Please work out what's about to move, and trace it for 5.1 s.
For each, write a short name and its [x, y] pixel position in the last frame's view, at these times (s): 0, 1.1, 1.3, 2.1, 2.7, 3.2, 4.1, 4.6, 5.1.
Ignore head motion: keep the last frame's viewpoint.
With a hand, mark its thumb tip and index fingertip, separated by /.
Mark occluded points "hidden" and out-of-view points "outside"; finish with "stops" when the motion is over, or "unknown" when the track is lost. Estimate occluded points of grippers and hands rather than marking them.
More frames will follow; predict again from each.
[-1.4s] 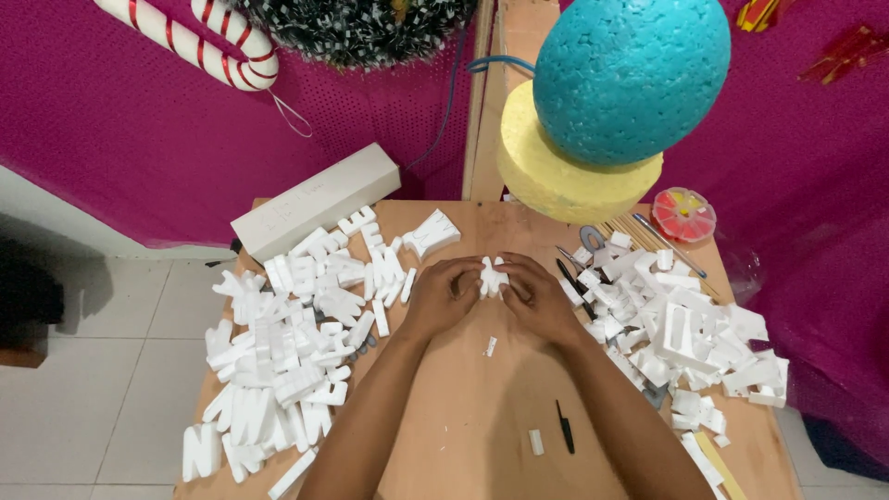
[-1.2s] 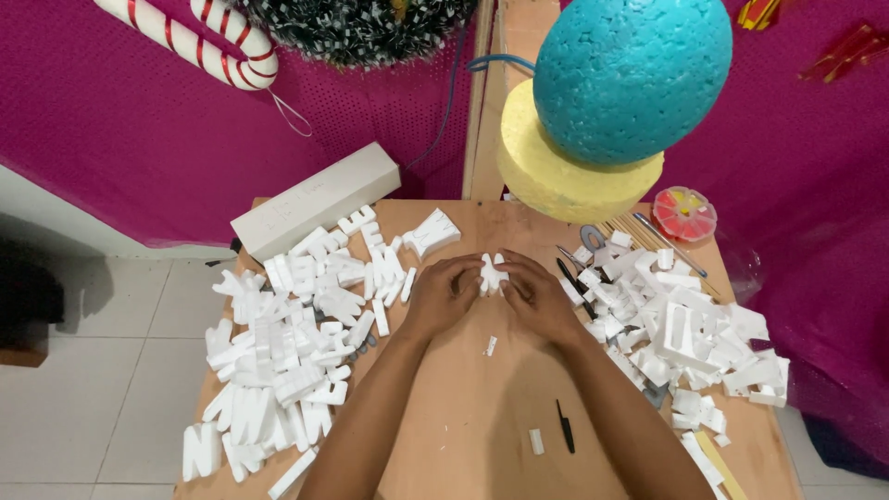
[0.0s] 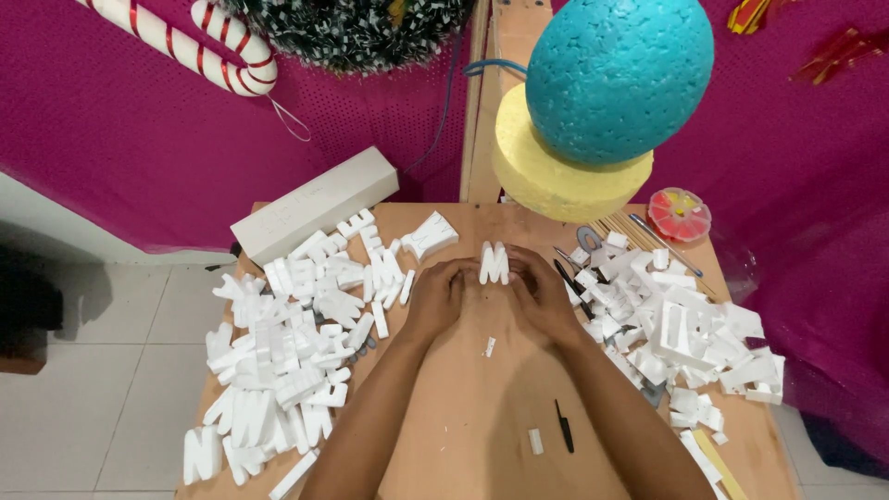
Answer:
white foam letter M: [493, 262] [494, 263] [495, 263] [501, 249] [491, 254] [486, 261] [499, 247] [499, 244] [497, 251]
left hand: [462, 276]/[480, 268] [458, 277]/[483, 267] [457, 277]/[481, 263] [454, 272]/[474, 258] [461, 276]/[479, 251] [474, 264]/[476, 257] [457, 260]/[476, 248] stops
right hand: [509, 273]/[504, 251] [504, 277]/[503, 251] [508, 277]/[510, 249] [515, 260]/[505, 243] [506, 261]/[494, 243] [500, 267]/[488, 253] [504, 262]/[512, 234] [510, 260]/[507, 253] [518, 265]/[519, 244]

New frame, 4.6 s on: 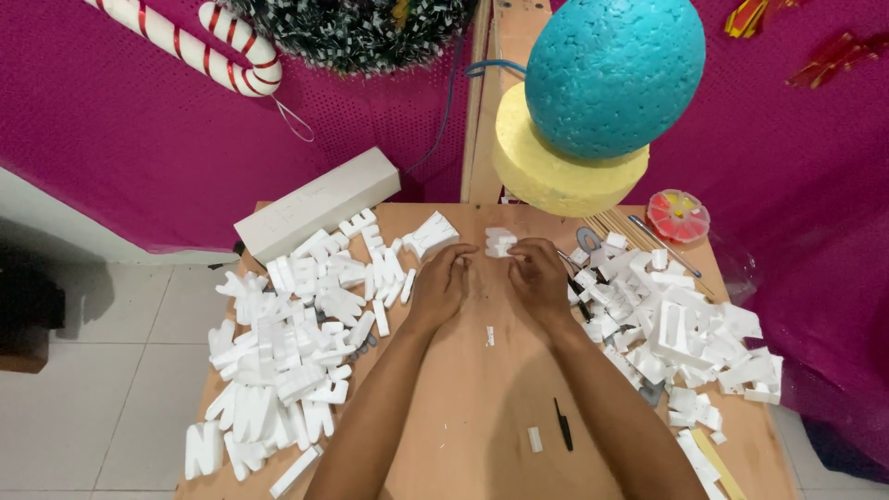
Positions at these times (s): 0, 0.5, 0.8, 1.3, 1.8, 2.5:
white foam letter M: [500, 243] [498, 250] [500, 267] [491, 262] stops
left hand: [457, 259]/[476, 247] [463, 260]/[481, 248] [464, 263]/[482, 250] [480, 270]/[482, 253] stops
right hand: [511, 259]/[508, 252] [519, 264]/[520, 243] [513, 263]/[516, 243] [500, 266]/[499, 248] stops

